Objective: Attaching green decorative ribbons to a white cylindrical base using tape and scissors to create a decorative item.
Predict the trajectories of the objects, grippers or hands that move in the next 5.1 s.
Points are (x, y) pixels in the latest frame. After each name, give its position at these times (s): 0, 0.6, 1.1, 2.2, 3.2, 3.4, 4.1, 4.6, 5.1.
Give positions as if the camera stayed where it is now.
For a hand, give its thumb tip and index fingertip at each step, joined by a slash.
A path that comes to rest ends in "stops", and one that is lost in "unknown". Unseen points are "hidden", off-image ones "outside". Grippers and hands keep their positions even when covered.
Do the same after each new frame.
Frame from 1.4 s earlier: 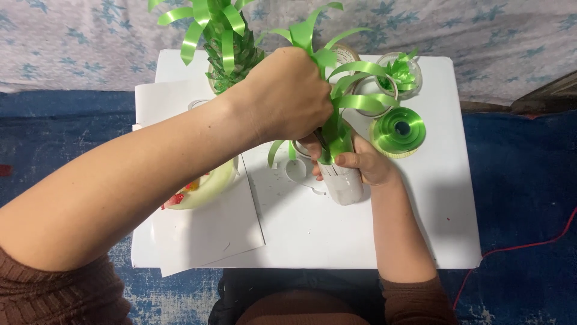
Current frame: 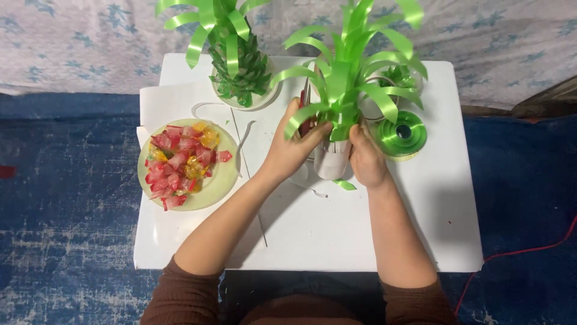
white cylinder with green ribbon leaves: (343, 101) (348, 100) (352, 104) (340, 97) (344, 101) (353, 105) (354, 96) (359, 95) (307, 116)
small red scissors: (305, 108) (315, 102) (319, 116) (306, 106) (309, 110) (310, 119) (296, 152) (288, 154) hidden
left hand: (337, 121)/(319, 112) (336, 124)/(324, 116) (345, 128)/(328, 127) (333, 125)/(312, 114) (334, 130)/(314, 117) (331, 132)/(315, 117) (289, 162)/(285, 154) (291, 161)/(281, 145) (294, 161)/(288, 139)
right hand: (356, 126)/(341, 99) (352, 126)/(348, 100) (346, 129)/(341, 117) (342, 127)/(336, 97) (342, 125)/(349, 104) (359, 122)/(372, 98) (349, 118)/(356, 88) (328, 130)/(349, 113) (303, 156)/(310, 122)

